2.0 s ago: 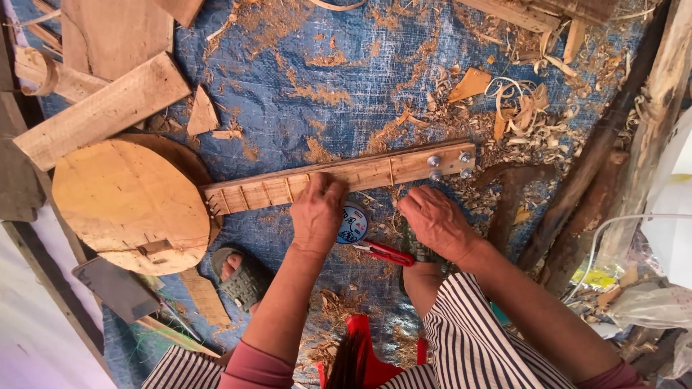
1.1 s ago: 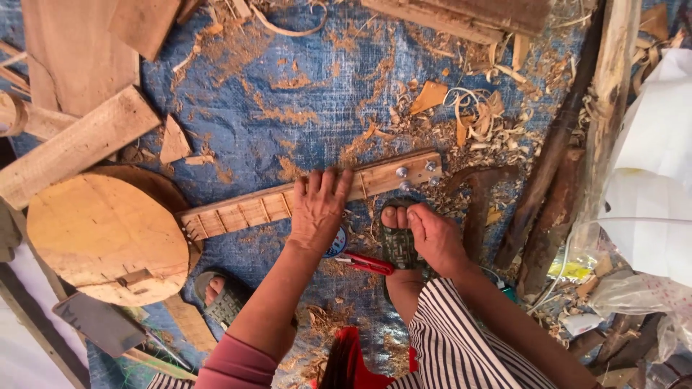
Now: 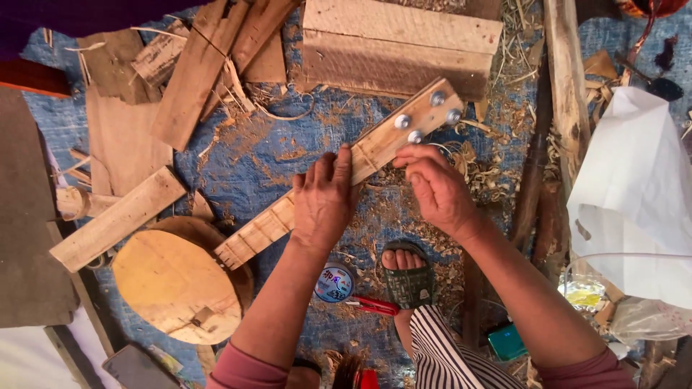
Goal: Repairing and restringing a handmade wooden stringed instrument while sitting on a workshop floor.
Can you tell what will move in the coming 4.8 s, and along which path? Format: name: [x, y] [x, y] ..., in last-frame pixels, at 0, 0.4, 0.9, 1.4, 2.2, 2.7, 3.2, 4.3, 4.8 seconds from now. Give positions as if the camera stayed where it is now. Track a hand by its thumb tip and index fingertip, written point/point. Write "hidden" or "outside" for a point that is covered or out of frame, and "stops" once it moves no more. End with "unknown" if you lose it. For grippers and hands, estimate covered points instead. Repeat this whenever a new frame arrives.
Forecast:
handmade wooden stringed instrument: [257, 234] [282, 218] [293, 215] [291, 211] [284, 221] [295, 233] [290, 237] [305, 229] [305, 229]
red utility knife: [374, 306] [374, 306] [374, 306] [374, 306] [374, 306] [374, 306] [374, 306] [374, 306] [415, 288]
thin clear nylon string: [398, 159] [438, 130] [428, 140] [427, 129] [417, 160] [420, 200] [411, 219] [437, 203] hidden
left hand: [352, 177]/[345, 145] [388, 156]/[375, 122] [408, 133]/[406, 135] [419, 120]/[414, 126] [407, 161]/[412, 159] [415, 192]/[420, 195] [418, 190]/[423, 190] [427, 195]/[439, 201] [416, 178]/[426, 175]
right hand: [415, 173]/[410, 184] [446, 151]/[437, 161] [447, 152]/[434, 162] [444, 140]/[432, 155] [427, 175]/[417, 180] [419, 214]/[417, 216] [393, 243]/[392, 232] [448, 224]/[435, 213] [362, 311]/[348, 279]

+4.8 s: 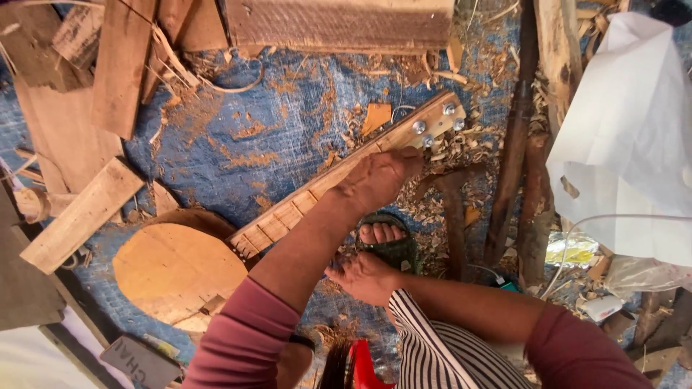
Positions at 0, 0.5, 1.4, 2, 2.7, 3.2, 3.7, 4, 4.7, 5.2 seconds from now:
red utility knife: [403, 261] [446, 241] [439, 213] [408, 206] [407, 199] [416, 195] [400, 184] [401, 186] [408, 264] [408, 264]
thin clear nylon string: hidden hidden [404, 180] [394, 180] [404, 173] [402, 174] [396, 171] [397, 172] [407, 171] [394, 158]
left hand: [387, 152]/[398, 147] [396, 188]/[392, 186] [394, 187]/[395, 186] [401, 199]/[403, 199] [401, 151]/[396, 153] [391, 160]/[394, 159] [393, 159]/[400, 157] [395, 159]/[401, 159] [395, 166]/[400, 168] [382, 168]/[389, 165]
right hand: [348, 294]/[331, 264] [454, 265]/[431, 237] [432, 181]/[421, 173] [397, 174]/[397, 170] [391, 182]/[387, 186] [413, 202]/[409, 182] [400, 188]/[391, 176] [401, 192]/[394, 179] [417, 202]/[413, 185] [410, 161]/[403, 160]

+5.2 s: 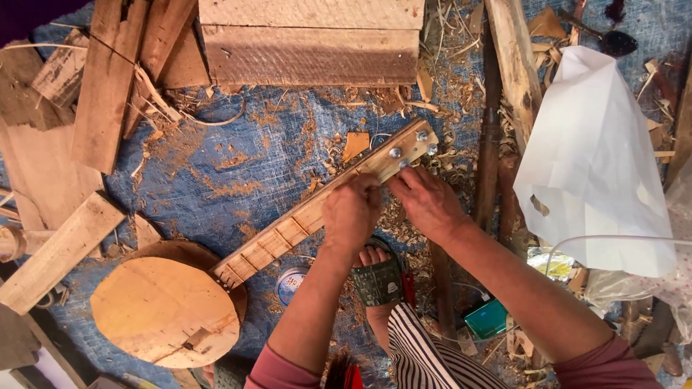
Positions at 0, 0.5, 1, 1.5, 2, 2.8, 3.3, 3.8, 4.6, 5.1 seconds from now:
handmade wooden stringed instrument: [256, 254] [261, 254] [258, 270] [225, 253] [243, 235] stops
thin clear nylon string: [385, 183] hidden hidden hidden hidden [408, 234] [394, 238] [391, 237] stops
left hand: [374, 193]/[380, 189] [336, 205]/[338, 176] [340, 252]/[358, 215] [329, 248]/[355, 216] [368, 246]/[375, 233] [403, 235]/[408, 233] [406, 236]/[411, 235] [409, 238]/[414, 242] [401, 233]/[404, 230] [397, 233]/[400, 230]
right hand: [400, 186]/[394, 184] [405, 184]/[404, 188] [446, 234]/[445, 233] [418, 265]/[414, 266] [401, 235]/[410, 245] [404, 215]/[408, 222] [395, 230]/[399, 230] [395, 231]/[398, 232] [398, 232]/[391, 234] [399, 235]/[390, 230]

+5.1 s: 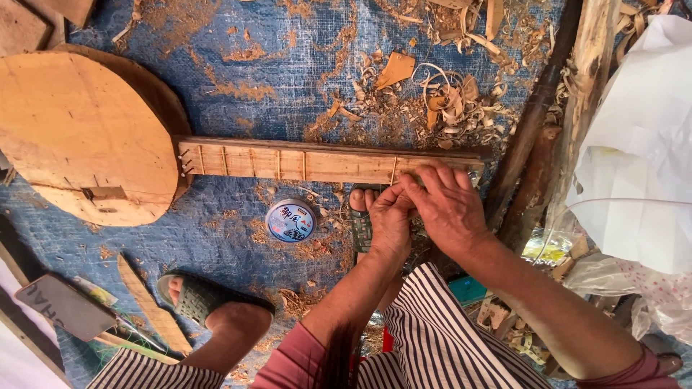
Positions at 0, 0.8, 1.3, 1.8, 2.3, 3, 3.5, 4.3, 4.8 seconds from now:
thin clear nylon string: [399, 189] [415, 192] [421, 197] [413, 187] [421, 188] [411, 193] [415, 191] [417, 183] [419, 182]
left hand: [410, 186]/[413, 184] [412, 188]/[415, 188] [415, 201]/[416, 199] [394, 173]/[401, 171] [395, 180]/[399, 185] [407, 185]/[411, 192] [409, 187]/[416, 189] stops
right hand: [416, 187]/[407, 180] [425, 183]/[419, 177] [430, 201]/[431, 191] [421, 202]/[420, 199] [415, 200]/[415, 199] [410, 205]/[400, 199] [418, 203]/[405, 202] [433, 191]/[424, 181] [430, 186]/[427, 179]

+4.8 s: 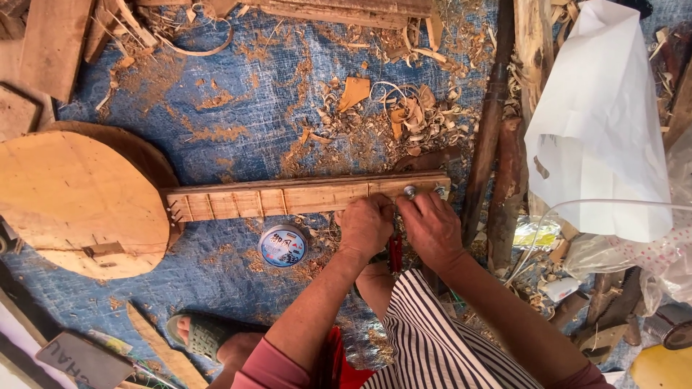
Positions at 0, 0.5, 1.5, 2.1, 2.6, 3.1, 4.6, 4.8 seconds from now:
right hand: [403, 204]/[399, 198] [401, 203]/[396, 199] [400, 206]/[401, 201] [398, 206]/[397, 204] [412, 205]/[408, 203] [395, 203]/[397, 213] [403, 193]/[406, 200] [399, 194]/[409, 199]

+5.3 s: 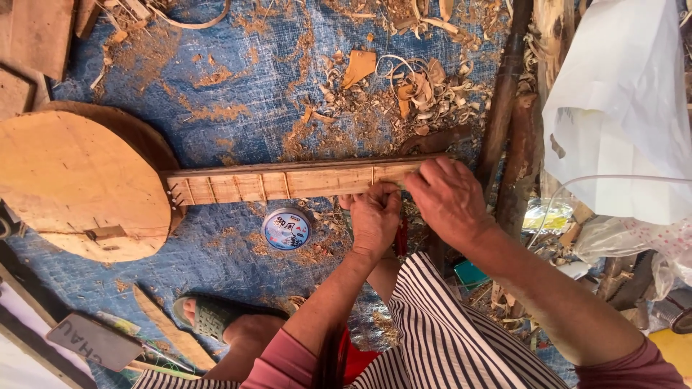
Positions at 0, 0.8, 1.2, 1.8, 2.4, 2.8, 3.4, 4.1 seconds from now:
thin clear nylon string: [400, 188] [400, 193] [400, 187] [401, 183] [401, 181] [405, 201] [403, 194] [396, 191]
left hand: [395, 195]/[398, 194] [399, 195]/[401, 195] [393, 191]/[395, 195] [395, 190]/[401, 185] [395, 192]/[400, 167] [399, 197]/[395, 167] [403, 193]/[405, 188] [391, 190]/[396, 185]
right hand: [414, 178]/[417, 184] [409, 190]/[413, 195] [408, 188]/[411, 191] [408, 189]/[413, 190] [413, 192]/[415, 193] [401, 210]/[401, 221] [406, 194]/[396, 194] [407, 193]/[398, 193]

